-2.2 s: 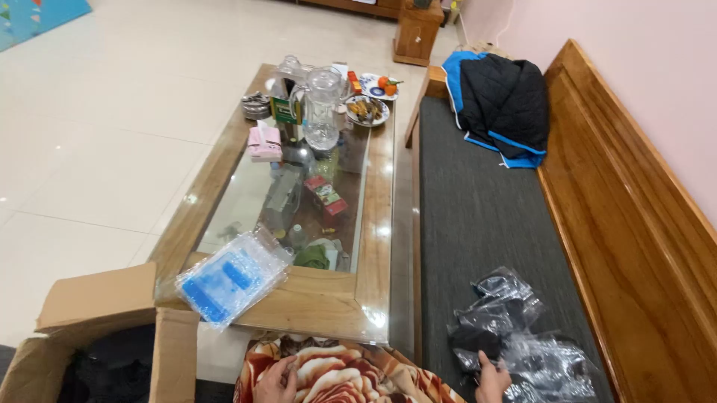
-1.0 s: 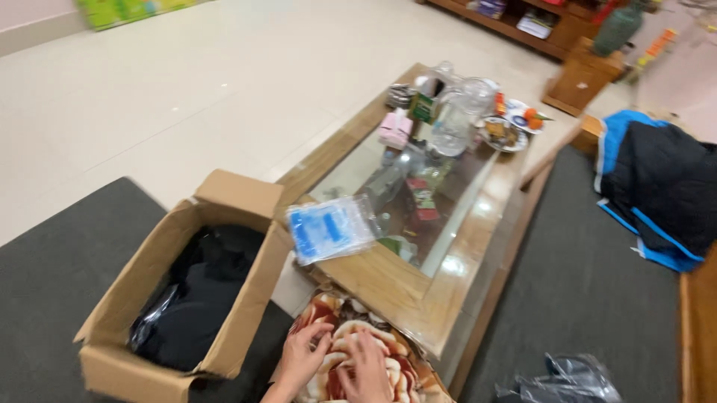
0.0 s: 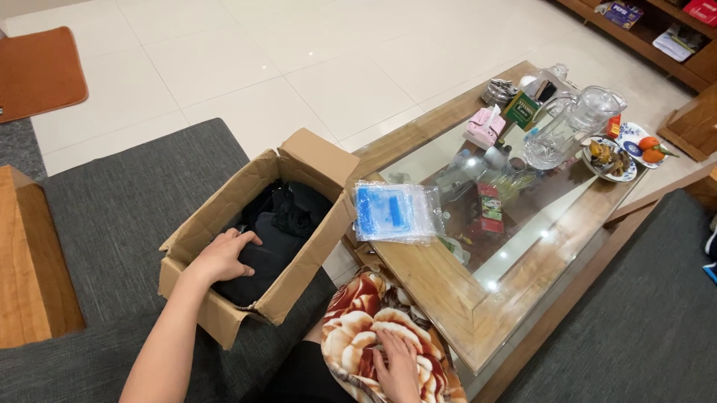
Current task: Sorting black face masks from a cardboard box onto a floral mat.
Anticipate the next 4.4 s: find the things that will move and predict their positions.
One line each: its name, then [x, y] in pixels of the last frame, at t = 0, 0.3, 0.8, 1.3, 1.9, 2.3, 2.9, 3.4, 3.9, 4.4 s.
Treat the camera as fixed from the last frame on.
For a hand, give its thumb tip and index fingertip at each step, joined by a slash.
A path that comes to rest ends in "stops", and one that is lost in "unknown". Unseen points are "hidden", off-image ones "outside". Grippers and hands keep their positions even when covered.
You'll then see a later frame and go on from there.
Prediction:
stack of black face masks: [252, 272] [250, 276] [272, 207] [463, 306] [462, 312] [463, 313] [452, 304] [431, 305] [422, 305] [404, 299]
black face mask: hidden hidden hidden hidden hidden hidden hidden hidden [449, 307] [474, 317]
left hand: [247, 275]/[257, 245] [245, 278]/[245, 248] [276, 216]/[266, 197] [455, 313]/[468, 294] [449, 316]/[464, 297] [448, 316]/[465, 297] [425, 329]/[424, 323] [426, 320]/[429, 313] [419, 323]/[420, 311] [405, 320]/[404, 309]
right hand: [374, 353]/[378, 332] [374, 352]/[376, 331] [382, 348]/[379, 335] [454, 320]/[469, 299] [454, 325]/[468, 308] [452, 327]/[467, 311] [454, 322]/[466, 312] [441, 328]/[474, 312] [439, 333]/[449, 326] [471, 332]/[469, 331]

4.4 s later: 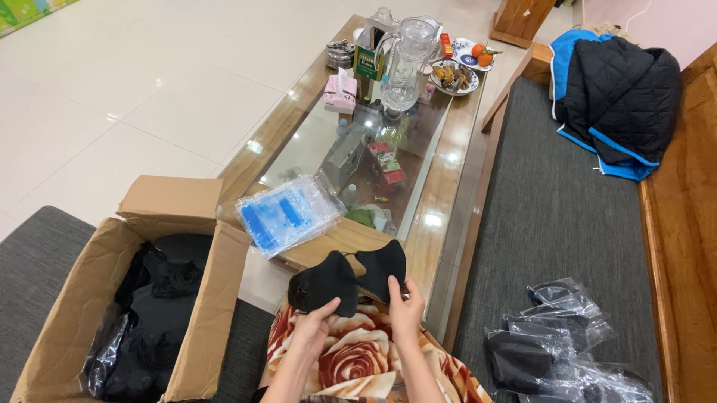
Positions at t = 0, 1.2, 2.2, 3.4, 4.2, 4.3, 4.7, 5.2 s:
stack of black face masks: [324, 287] [316, 300] stops
black face mask: hidden hidden hidden [373, 265] [391, 269] stops
left hand: [336, 304]/[333, 293] [325, 319]/[328, 306] [330, 311]/[328, 299] [324, 313]/[324, 297] stops
right hand: [392, 280]/[392, 279] [377, 288]/[387, 267] [334, 296]/[340, 267] [384, 288]/[387, 285] [403, 290]/[418, 269] [402, 291]/[412, 272] [402, 292]/[409, 276] [358, 287]/[354, 280]

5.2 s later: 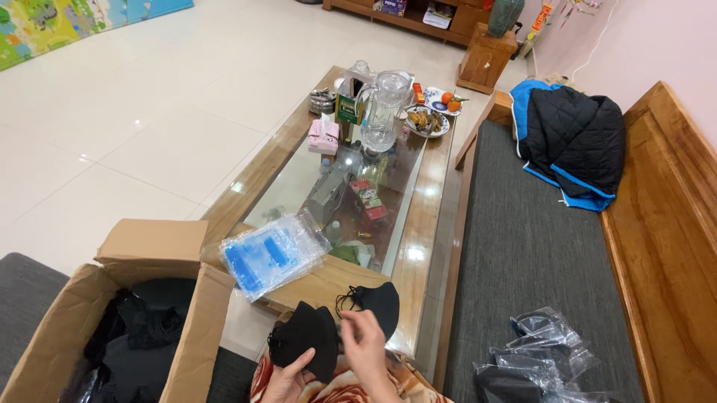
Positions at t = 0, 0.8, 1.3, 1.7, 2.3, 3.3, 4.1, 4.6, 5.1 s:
black face mask: hidden hidden [314, 333] [355, 309] [378, 306] stops
right hand: [345, 324]/[341, 316] [313, 333]/[317, 327] [327, 348]/[327, 338] [366, 322]/[366, 319] [391, 324]/[410, 310] [348, 324]/[357, 293] [316, 336]/[315, 321] [315, 341]/[315, 329] [330, 344]/[330, 335]

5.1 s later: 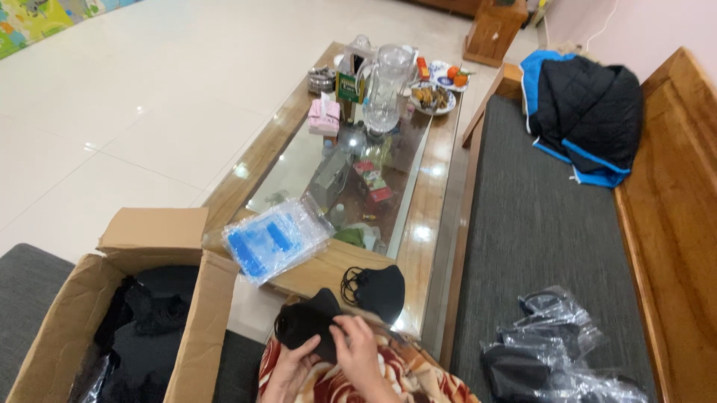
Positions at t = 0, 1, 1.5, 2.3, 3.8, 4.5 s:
black face mask: [313, 329] [380, 292] [379, 292] [381, 295] [381, 295] hidden
black face mask: hidden hidden hidden hidden [312, 328] [378, 292]
right hand: [334, 330]/[334, 321] [395, 305]/[403, 293] [394, 305]/[404, 290] [338, 314]/[342, 294] [335, 333]/[335, 325] [393, 303]/[395, 299]

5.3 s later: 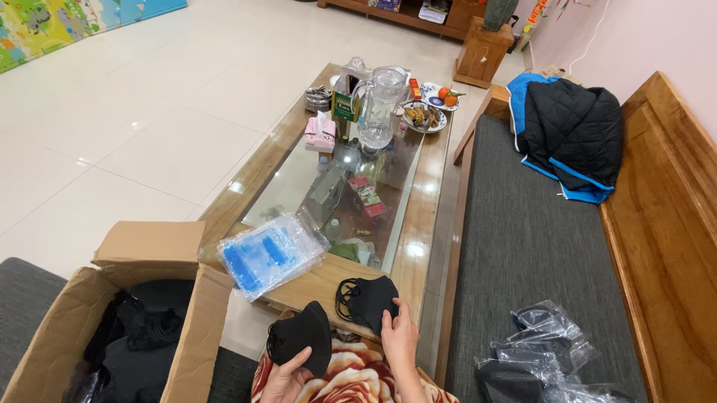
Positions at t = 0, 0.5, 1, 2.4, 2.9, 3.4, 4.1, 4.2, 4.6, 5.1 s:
black face mask: hidden hidden hidden hidden [308, 343] [363, 296] [377, 298] stops
right hand: [388, 313]/[395, 301] [345, 331]/[347, 319] [325, 348]/[335, 316] [319, 350]/[321, 335] [330, 347]/[330, 336] [382, 309]/[382, 306] [390, 309]/[408, 293] [379, 306]/[392, 286] [355, 316]/[362, 290] [354, 317]/[361, 291]

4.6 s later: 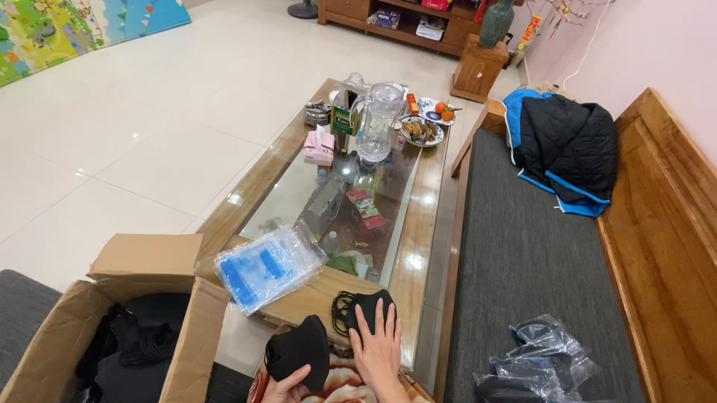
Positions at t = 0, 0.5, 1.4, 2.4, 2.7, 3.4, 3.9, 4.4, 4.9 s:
black face mask: hidden hidden hidden hidden hidden [313, 348] [372, 315] stops
right hand: [351, 331]/[358, 304] [350, 332]/[358, 305] [353, 328]/[364, 302] [309, 352]/[310, 345] [308, 362]/[309, 354] [336, 352]/[339, 342] [384, 330]/[389, 322] stops

